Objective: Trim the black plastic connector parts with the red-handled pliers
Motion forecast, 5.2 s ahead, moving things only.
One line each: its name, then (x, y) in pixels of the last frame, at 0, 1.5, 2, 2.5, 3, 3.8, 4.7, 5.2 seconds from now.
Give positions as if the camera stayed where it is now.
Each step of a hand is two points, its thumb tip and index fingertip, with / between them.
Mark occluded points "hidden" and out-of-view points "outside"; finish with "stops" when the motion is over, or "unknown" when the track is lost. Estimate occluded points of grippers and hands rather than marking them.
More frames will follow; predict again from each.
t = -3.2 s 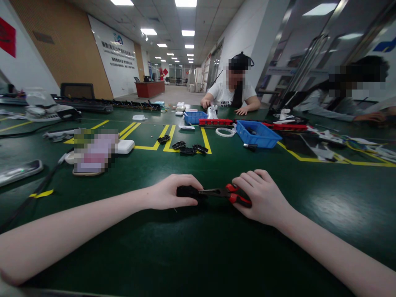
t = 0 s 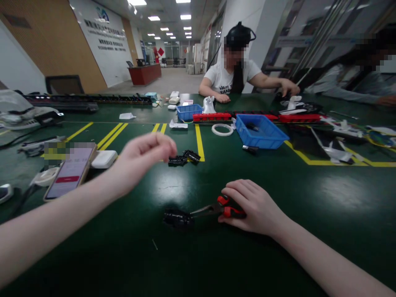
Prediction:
red-handled pliers: (223, 208) (213, 217) (214, 209) (214, 217) (214, 223) (215, 218) (199, 199) (192, 185)
black plastic connector part: (178, 219) (171, 225) (173, 226) (176, 232) (177, 235) (173, 216) (165, 201) (165, 194)
right hand: (220, 215)/(222, 193) (210, 224)/(210, 202) (208, 219)/(213, 201) (208, 228)/(211, 206) (208, 233)/(210, 210) (209, 227)/(211, 207) (201, 204)/(198, 191) (197, 183)/(188, 181)

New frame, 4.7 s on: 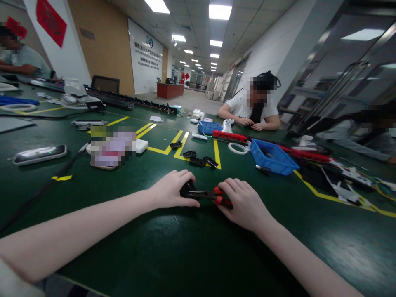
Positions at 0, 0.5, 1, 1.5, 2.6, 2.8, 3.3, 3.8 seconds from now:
red-handled pliers: (218, 196) (211, 185) (216, 186) stops
black plastic connector part: (188, 191) (188, 185) (194, 183) stops
left hand: (199, 205)/(195, 184) (200, 196)/(191, 184) (206, 193)/(195, 184) (203, 199)/(195, 185) (203, 199)/(193, 186) (203, 198)/(193, 186) (203, 195)/(193, 187) (203, 194)/(193, 186)
right hand: (219, 201)/(218, 189) (216, 184)/(208, 180) (220, 185)/(215, 182) (221, 186)/(215, 182) (215, 189)/(217, 187) (214, 188)/(216, 187) (216, 187)/(217, 186) (217, 187)/(217, 186)

